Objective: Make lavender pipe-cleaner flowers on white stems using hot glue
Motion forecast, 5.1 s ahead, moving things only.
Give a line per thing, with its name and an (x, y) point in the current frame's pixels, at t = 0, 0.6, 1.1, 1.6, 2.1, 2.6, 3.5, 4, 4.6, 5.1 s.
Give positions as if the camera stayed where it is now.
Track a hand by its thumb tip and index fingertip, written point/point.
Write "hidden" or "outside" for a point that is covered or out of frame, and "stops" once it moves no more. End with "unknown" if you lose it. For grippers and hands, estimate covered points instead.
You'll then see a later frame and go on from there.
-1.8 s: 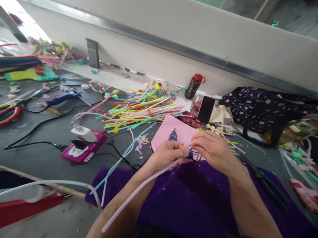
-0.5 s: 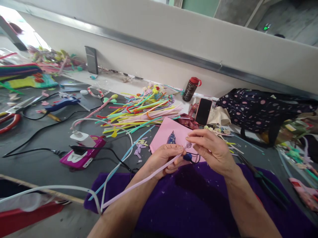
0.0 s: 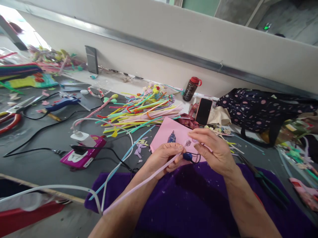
lavender pipe-cleaner flower with long stem: (153, 176) (172, 176) (173, 176) (173, 175) (176, 172) (172, 174) (172, 175) (173, 175) (160, 182) (157, 183)
left hand: (183, 147)/(184, 152) (185, 149)/(180, 151) (188, 151)/(181, 152) (188, 151)/(182, 153) (182, 144)/(178, 148) (181, 143)/(178, 147) (185, 149)/(184, 152) (186, 153)/(184, 161) (188, 162)/(187, 168) (189, 162)/(189, 167)
right hand: (196, 145)/(189, 136) (191, 144)/(189, 143) (192, 142)/(189, 146) (191, 142)/(190, 148) (188, 144)/(187, 152) (175, 153)/(177, 160) (189, 154)/(186, 146) (200, 151)/(194, 139) (195, 172)/(184, 148) (195, 167)/(185, 154)

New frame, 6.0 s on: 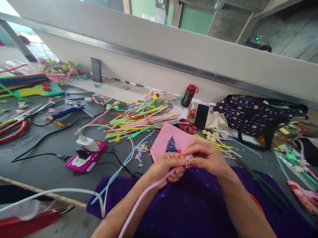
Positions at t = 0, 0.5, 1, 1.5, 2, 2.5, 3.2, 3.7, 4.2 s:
lavender pipe-cleaner flower with long stem: (158, 182) (159, 183) (168, 175) (178, 176) (170, 178) (169, 181) (170, 182) (174, 176) (165, 181)
left hand: (186, 162)/(186, 167) (186, 161)/(185, 167) (178, 153)/(176, 153) (178, 150)/(177, 154) (186, 159)/(183, 161) (187, 161)/(184, 164) (187, 160)/(185, 164) (185, 157)/(185, 164) (184, 156)/(186, 166)
right hand: (189, 164)/(183, 156) (196, 165)/(186, 148) (178, 159)/(177, 157) (174, 159)/(174, 167) (189, 164)/(184, 146) (189, 162)/(185, 154) (188, 160)/(185, 156) (198, 149)/(191, 144) (193, 154)/(188, 144)

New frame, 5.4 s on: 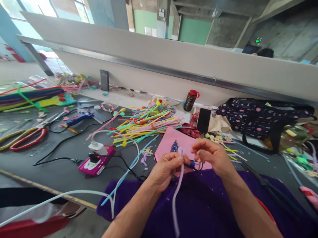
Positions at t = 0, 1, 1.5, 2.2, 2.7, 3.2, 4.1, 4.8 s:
lavender pipe-cleaner flower with long stem: (180, 181) (179, 175) (182, 179) (175, 190) (175, 190) (179, 180) (185, 177) (180, 182)
left hand: (184, 159)/(186, 164) (176, 151)/(176, 153) (188, 160)/(186, 166) (189, 164)/(191, 167) (188, 164)/(190, 168) (187, 161)/(187, 164) (181, 155)/(180, 157) (192, 164)/(191, 167)
right hand: (195, 154)/(192, 151) (174, 170)/(175, 180) (194, 158)/(190, 149) (190, 160)/(187, 158) (189, 159)/(187, 159) (197, 149)/(190, 152) (180, 168)/(182, 173) (193, 167)/(190, 159)

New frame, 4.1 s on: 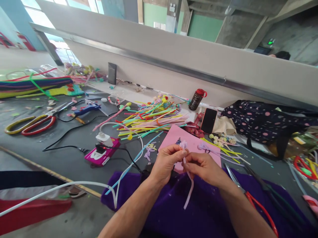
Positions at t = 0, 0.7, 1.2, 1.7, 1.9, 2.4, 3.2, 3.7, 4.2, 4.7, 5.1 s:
lavender pipe-cleaner flower with long stem: (189, 175) (185, 178) (187, 177) (188, 182) (191, 185) (201, 195) (211, 179) (203, 169) (200, 172) (224, 173) (220, 175)
scissors with one red and one yellow handle: (245, 194) (245, 194) (245, 194) (245, 194) (245, 192) (246, 194) (251, 156) (229, 147) (222, 149) (229, 150) (226, 150)
left hand: (187, 153)/(186, 155) (197, 162)/(197, 165) (189, 157)/(187, 160) (189, 160)/(186, 166) (194, 163)/(190, 167) (208, 177)/(204, 178) (205, 154)/(206, 159) (213, 150)/(206, 154) (212, 153)/(205, 155) (215, 159)/(214, 156) (217, 159)/(215, 162)
right hand: (185, 165)/(186, 170) (199, 165)/(196, 157) (205, 157)/(200, 146) (244, 165)/(241, 169) (259, 203)/(258, 203) (256, 201)/(259, 209) (231, 165)/(231, 145) (213, 155)/(218, 141) (208, 159)/(211, 145) (223, 165)/(218, 169) (217, 166)/(209, 157)

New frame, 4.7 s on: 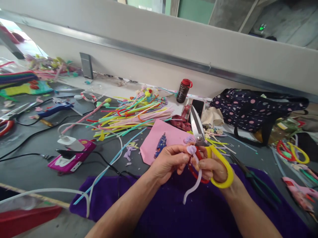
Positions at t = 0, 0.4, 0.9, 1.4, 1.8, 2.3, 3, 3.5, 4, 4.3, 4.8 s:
lavender pipe-cleaner flower with long stem: (199, 172) (195, 174) (181, 173) (183, 174) (183, 174) (183, 173) (184, 174) (183, 172) (181, 169) (181, 168) (179, 167)
scissors with one red and one yellow handle: (204, 147) (201, 147) (199, 156) (189, 157) stops
left hand: (190, 157)/(191, 153) (193, 157)/(192, 160) (176, 143)/(178, 147) (178, 146)/(177, 146) (178, 146)/(178, 146) (177, 147)/(178, 146) (177, 146)/(178, 146) (178, 146)/(178, 145) (177, 145)/(177, 145) (176, 144)/(176, 144) (176, 143)/(175, 143)
right hand: (199, 164)/(195, 167) (193, 165)/(187, 155) (190, 165)/(191, 136) (186, 163)/(187, 141) (185, 163)/(187, 142) (185, 163)/(186, 142) (184, 164)/(185, 142) (184, 164)/(184, 142) (185, 164)/(184, 144) stops

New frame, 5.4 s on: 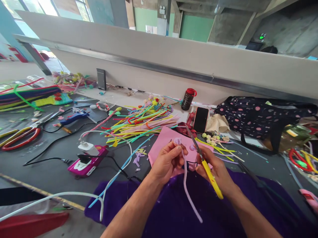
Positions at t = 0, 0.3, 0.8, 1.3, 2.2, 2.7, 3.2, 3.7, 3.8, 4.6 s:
lavender pipe-cleaner flower with long stem: (185, 178) (184, 178) (180, 178) (189, 175) (194, 183) (193, 181) (190, 181) (193, 177) (194, 181) (195, 176)
scissors with one red and one yellow handle: (203, 159) (203, 159) (212, 152) (205, 156) (223, 150) (221, 155) (219, 156) (223, 153) (216, 156) (195, 160)
left hand: (182, 147)/(183, 149) (184, 149)/(184, 152) (185, 150)/(183, 154) (184, 149)/(179, 151) (199, 164)/(196, 165) (199, 164)/(196, 165) (200, 164)/(196, 166) (192, 155)/(187, 158) (190, 154)/(186, 157) (186, 153)/(184, 152)
right hand: (196, 166)/(195, 148) (197, 166)/(194, 149) (207, 160)/(201, 142) (198, 164)/(195, 147) (209, 157)/(210, 140) (204, 160)/(211, 142) (204, 160)/(209, 143) (207, 158)/(211, 143) (203, 160)/(207, 145) (196, 164)/(193, 147)

